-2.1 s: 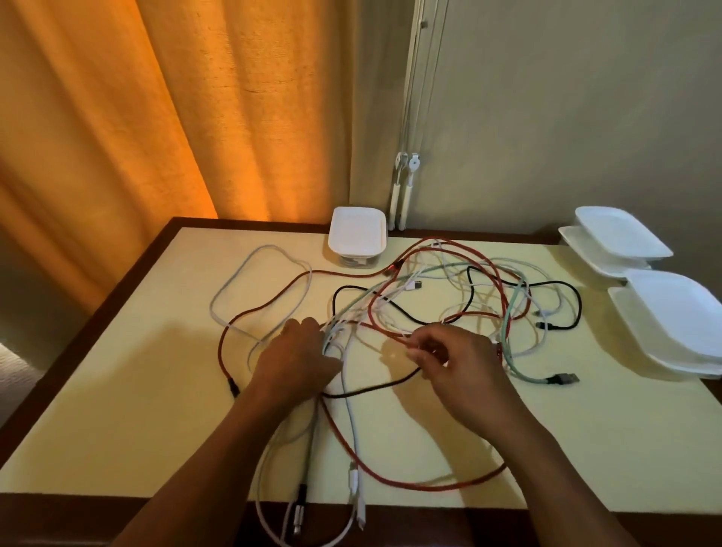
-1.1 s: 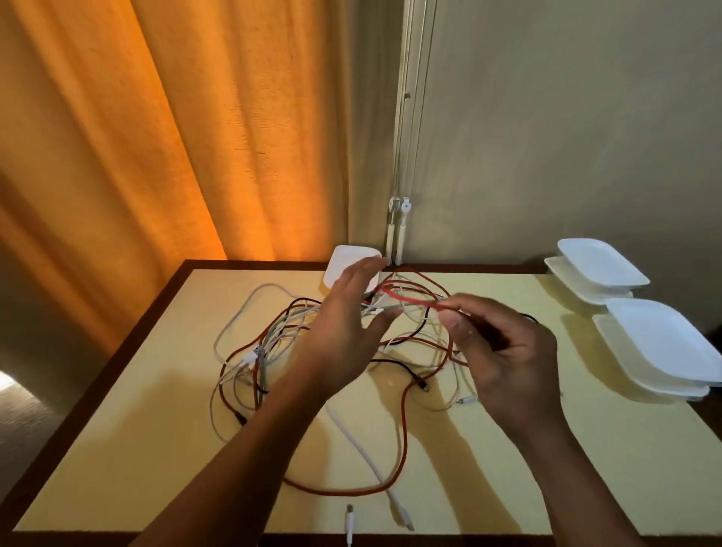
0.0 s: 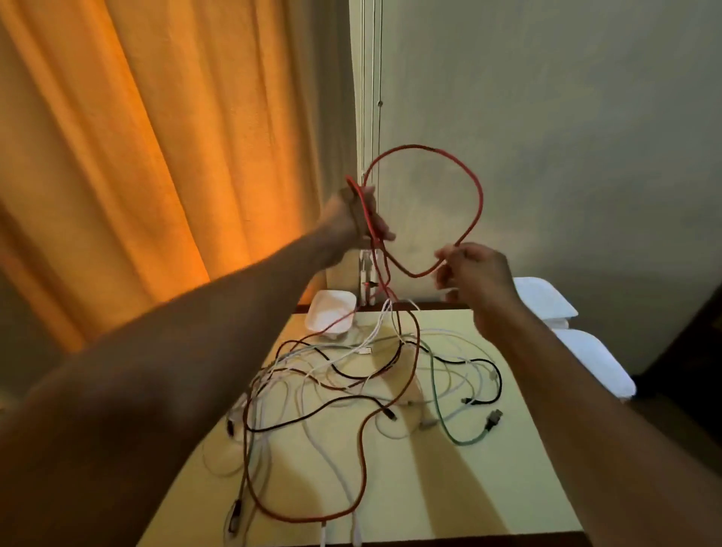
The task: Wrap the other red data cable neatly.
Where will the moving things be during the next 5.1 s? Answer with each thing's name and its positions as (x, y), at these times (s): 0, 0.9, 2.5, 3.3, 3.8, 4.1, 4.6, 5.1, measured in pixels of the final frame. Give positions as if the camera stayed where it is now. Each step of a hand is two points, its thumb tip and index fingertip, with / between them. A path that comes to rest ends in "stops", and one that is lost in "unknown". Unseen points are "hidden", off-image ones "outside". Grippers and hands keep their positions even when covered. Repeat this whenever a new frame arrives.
red data cable: (384, 254) (343, 133) (319, 122) (337, 74) (311, 57) (318, 88) (366, 64) (353, 123)
left hand: (375, 191)/(378, 213) (302, 124)/(312, 151) (202, 89)/(210, 81) (288, 113)/(289, 117) outside outside (318, 127)/(327, 140) (291, 93)/(288, 81)
right hand: (449, 249)/(435, 253) (387, 105)/(389, 96) (340, 144)/(334, 167) outside (303, 171)/(341, 126) (343, 178)/(333, 166) outside (413, 87)/(402, 87)

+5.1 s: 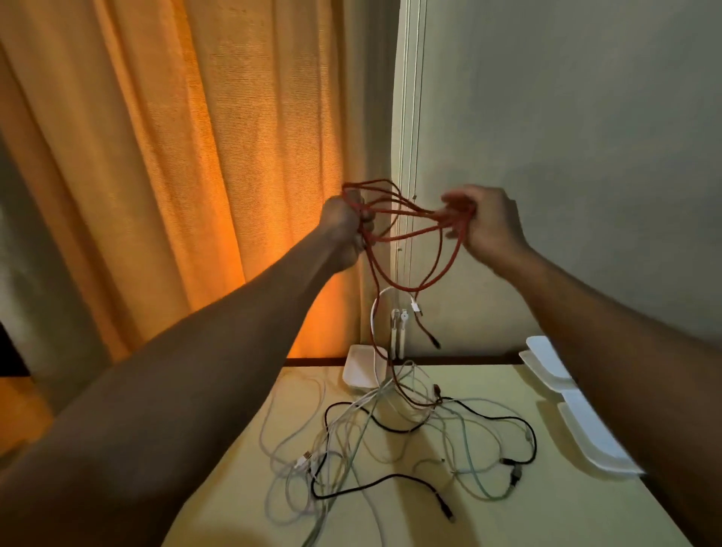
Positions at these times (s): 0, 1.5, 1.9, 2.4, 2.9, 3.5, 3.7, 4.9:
red data cable: (404, 231) (410, 266) (434, 251) (453, 250) (504, 270) (423, 308) (423, 307) (386, 239)
white data cable: (376, 338) (393, 329) (342, 365) (289, 397) (285, 392) (269, 414) stops
left hand: (355, 208)/(358, 205) (392, 343)/(398, 351) (307, 395)/(316, 395) (276, 430)/(276, 433) (295, 411)/(283, 414) (391, 355)/(371, 326) (418, 325)/(405, 299) (307, 257)/(317, 256)
right hand: (450, 208)/(441, 205) (454, 240)/(442, 233) (476, 216)/(474, 209) (512, 192)/(511, 183) (498, 186)/(504, 183) (468, 252)/(453, 243) (445, 257)/(436, 251) (459, 257)/(457, 254)

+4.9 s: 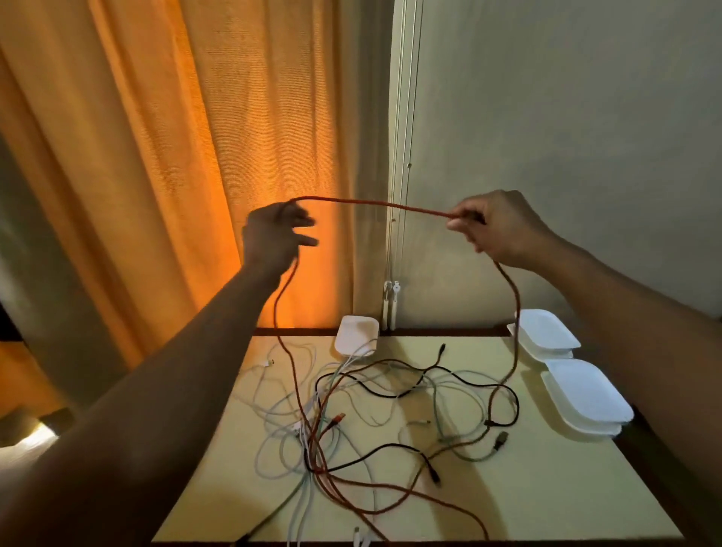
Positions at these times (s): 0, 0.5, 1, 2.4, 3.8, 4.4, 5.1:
red data cable: (378, 204) (394, 225) (355, 253) (364, 384) (382, 356) (377, 351) (394, 336)
left hand: (298, 222)/(308, 221) (387, 269)/(380, 240) (252, 224)/(268, 236) (332, 362)/(320, 327) (370, 296)/(379, 311) (367, 279)/(363, 314) (399, 325)/(409, 318)
right hand: (451, 223)/(449, 221) (408, 222)/(404, 213) (445, 261)/(446, 260) (367, 335)/(363, 336) (421, 297)/(427, 283) (412, 306)/(408, 308) (427, 277)/(418, 270)

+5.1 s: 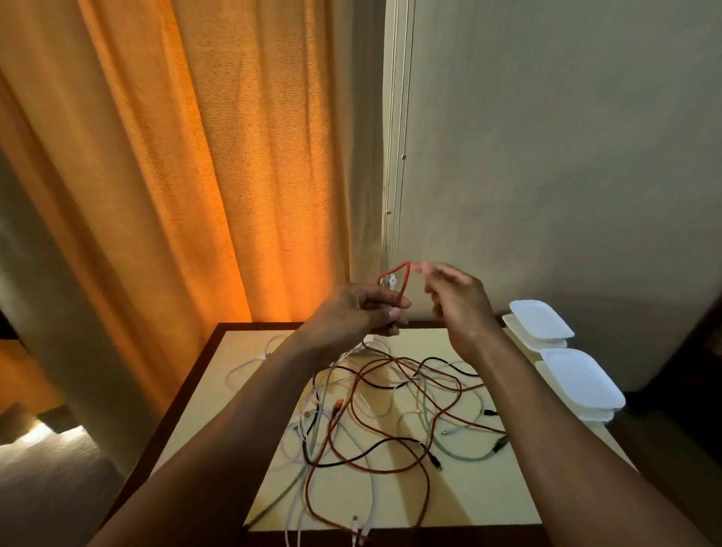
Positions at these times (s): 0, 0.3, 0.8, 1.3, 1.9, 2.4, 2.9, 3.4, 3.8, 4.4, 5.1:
red data cable: (389, 327) (377, 335) (382, 296) (401, 308) (392, 264) (379, 294) (395, 313) (369, 254) (385, 334) (370, 265) (375, 331)
left hand: (394, 316)/(405, 309) (380, 316)/(404, 298) (367, 228)/(358, 201) (352, 315)/(384, 316) (406, 288)/(430, 256) (368, 299)/(391, 280) (405, 337)/(429, 326) (371, 254)/(389, 228) (379, 295)/(406, 347) (352, 251)/(403, 238) (362, 292)/(395, 336)
right hand: (422, 268)/(413, 261) (404, 279)/(386, 272) (381, 302)/(365, 308) (421, 295)/(419, 293) (416, 269)/(403, 274) (419, 311)/(415, 313) (410, 258)/(405, 252) (398, 317)/(392, 319) (412, 295)/(414, 292) (399, 314)/(394, 329) (418, 293)/(411, 289)

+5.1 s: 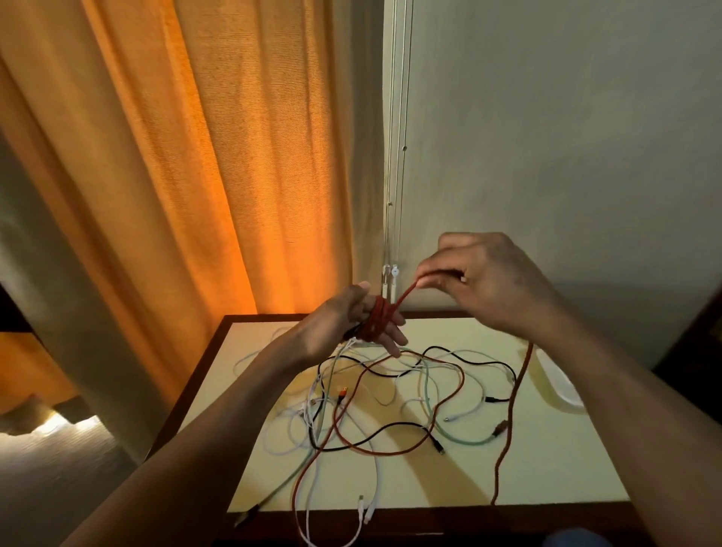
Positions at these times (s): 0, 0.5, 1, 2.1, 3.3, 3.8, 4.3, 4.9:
red data cable: (377, 318) (388, 280) (382, 303) (359, 260) (346, 253) (396, 337) (377, 291) (378, 314)
left hand: (363, 281)/(396, 323) (360, 256)/(427, 262) (367, 291)/(383, 312) (341, 252)/(379, 248) (327, 242)/(368, 240) (378, 310)/(413, 344) (352, 274)/(402, 289) (377, 302)/(386, 313)
right hand: (417, 280)/(411, 277) (398, 307)/(400, 328) (403, 317)/(399, 316) (381, 319)/(380, 323) (389, 330)/(385, 330) (413, 264)/(416, 254) (411, 295)/(399, 300) (417, 301)/(417, 302)

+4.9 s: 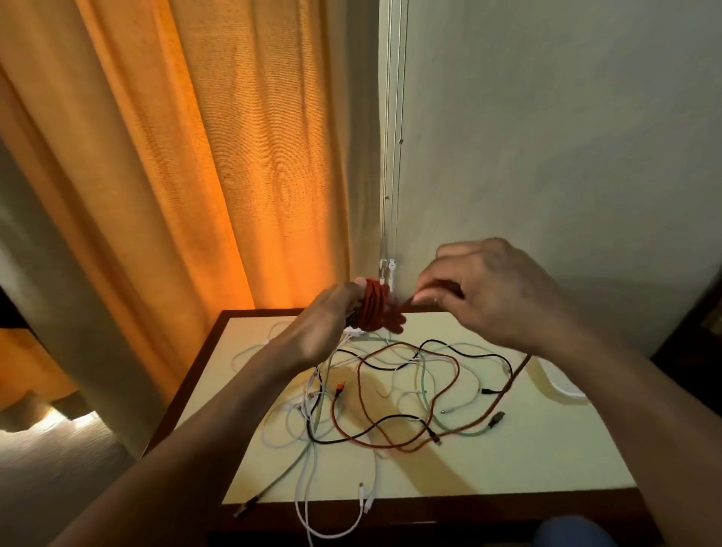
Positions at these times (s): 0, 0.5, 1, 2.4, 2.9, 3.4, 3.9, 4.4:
red data cable: (375, 306) (364, 269) (354, 294) (394, 358) (371, 284) (377, 335) (367, 289) (384, 317)
left hand: (373, 294)/(383, 306) (340, 246)/(409, 246) (336, 266)/(375, 286) (377, 319)/(416, 375) (347, 275)/(399, 270) (359, 306)/(397, 339) (350, 275)/(391, 270) (374, 289)/(403, 324)
right hand: (413, 292)/(413, 292) (392, 282)/(389, 292) (399, 319)/(400, 321) (422, 275)/(419, 271) (390, 339)/(384, 354) (420, 295)/(422, 294) (388, 318)/(392, 338) (411, 343)/(403, 343)

